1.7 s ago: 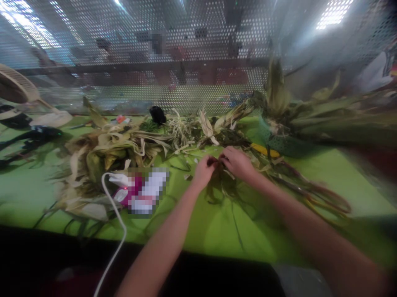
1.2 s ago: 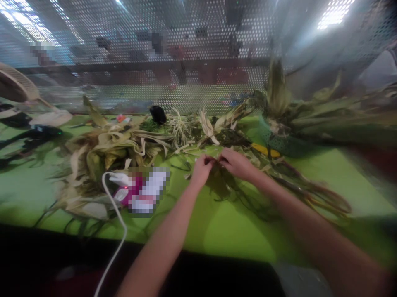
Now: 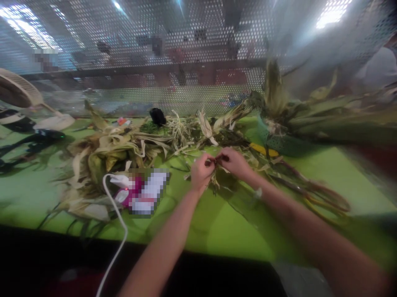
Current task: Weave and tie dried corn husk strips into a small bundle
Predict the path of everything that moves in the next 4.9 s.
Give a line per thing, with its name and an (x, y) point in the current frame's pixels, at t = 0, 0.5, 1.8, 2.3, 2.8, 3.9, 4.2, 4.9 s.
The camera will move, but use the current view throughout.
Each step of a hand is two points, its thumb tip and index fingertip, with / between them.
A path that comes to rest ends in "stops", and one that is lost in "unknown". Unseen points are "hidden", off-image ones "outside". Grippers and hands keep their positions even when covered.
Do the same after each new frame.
right hand: (220, 160)/(217, 161) (219, 162)/(217, 161) (219, 160)/(219, 159) (221, 161)/(221, 161) (223, 160)/(224, 160) (219, 154)/(224, 155) (218, 157)/(222, 157) (216, 158)/(219, 158)

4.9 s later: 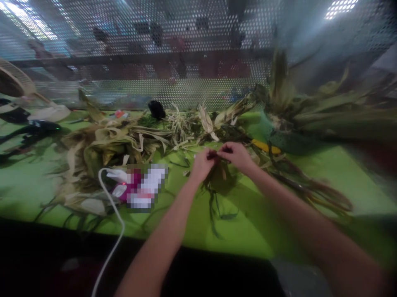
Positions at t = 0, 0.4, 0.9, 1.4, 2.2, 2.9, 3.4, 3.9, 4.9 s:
left hand: (219, 158)/(217, 156) (218, 159)/(218, 156) (219, 160)/(217, 157) (216, 159)/(215, 157) (216, 159)/(212, 156) (215, 159)/(214, 157) (214, 158)/(217, 155) (213, 157)/(217, 154) (210, 151)/(207, 149)
right hand: (217, 154)/(219, 154) (220, 151)/(217, 148) (222, 155)/(219, 156) (223, 155)/(222, 157) (222, 157)/(219, 157) (222, 157)/(222, 158) (223, 157)/(221, 157) (223, 154)/(218, 154) (225, 151)/(224, 151)

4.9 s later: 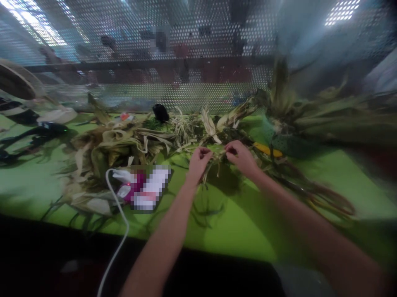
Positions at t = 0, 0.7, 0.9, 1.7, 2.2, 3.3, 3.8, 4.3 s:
scissors with red and yellow handles: (313, 191) (313, 191) (313, 191) (313, 191) (313, 191) (330, 192) (276, 179) (259, 175)
left hand: (213, 153)/(209, 151) (219, 158)/(217, 153) (221, 159)/(219, 154) (215, 156)/(215, 157) (215, 156)/(215, 157) (218, 156)/(217, 158) (220, 159)/(220, 162) (220, 158)/(221, 161)
right hand: (228, 154)/(227, 153) (226, 151)/(227, 148) (222, 155)/(224, 154) (225, 157)/(224, 156) (256, 156)/(253, 151) (329, 200)/(323, 183) (280, 194)/(278, 173) (269, 186)/(268, 170)

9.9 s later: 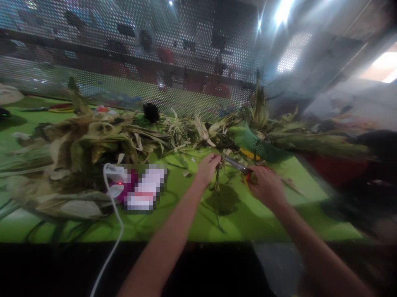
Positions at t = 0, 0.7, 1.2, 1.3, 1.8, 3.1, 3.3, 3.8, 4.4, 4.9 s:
small bundle of corn husk strips: (221, 163) (221, 162) (220, 162) (220, 161) (221, 160) (233, 161) stops
scissors with red and yellow handles: (244, 171) (244, 171) (250, 170) (251, 173) (256, 186) (262, 174) stops
left hand: (221, 157)/(222, 161) (221, 158)/(221, 161) (220, 158)/(221, 160) (220, 157)/(220, 160) (226, 161)/(221, 156) (232, 163)/(231, 162) (234, 168)/(232, 163) (230, 165)/(231, 162) (237, 169)/(233, 167) (232, 164)/(227, 157)
right hand: (246, 179)/(247, 169) (245, 179)/(247, 171) (251, 178)/(250, 171) (254, 180)/(251, 173) (255, 179)/(250, 173) (239, 155)/(239, 160) stops

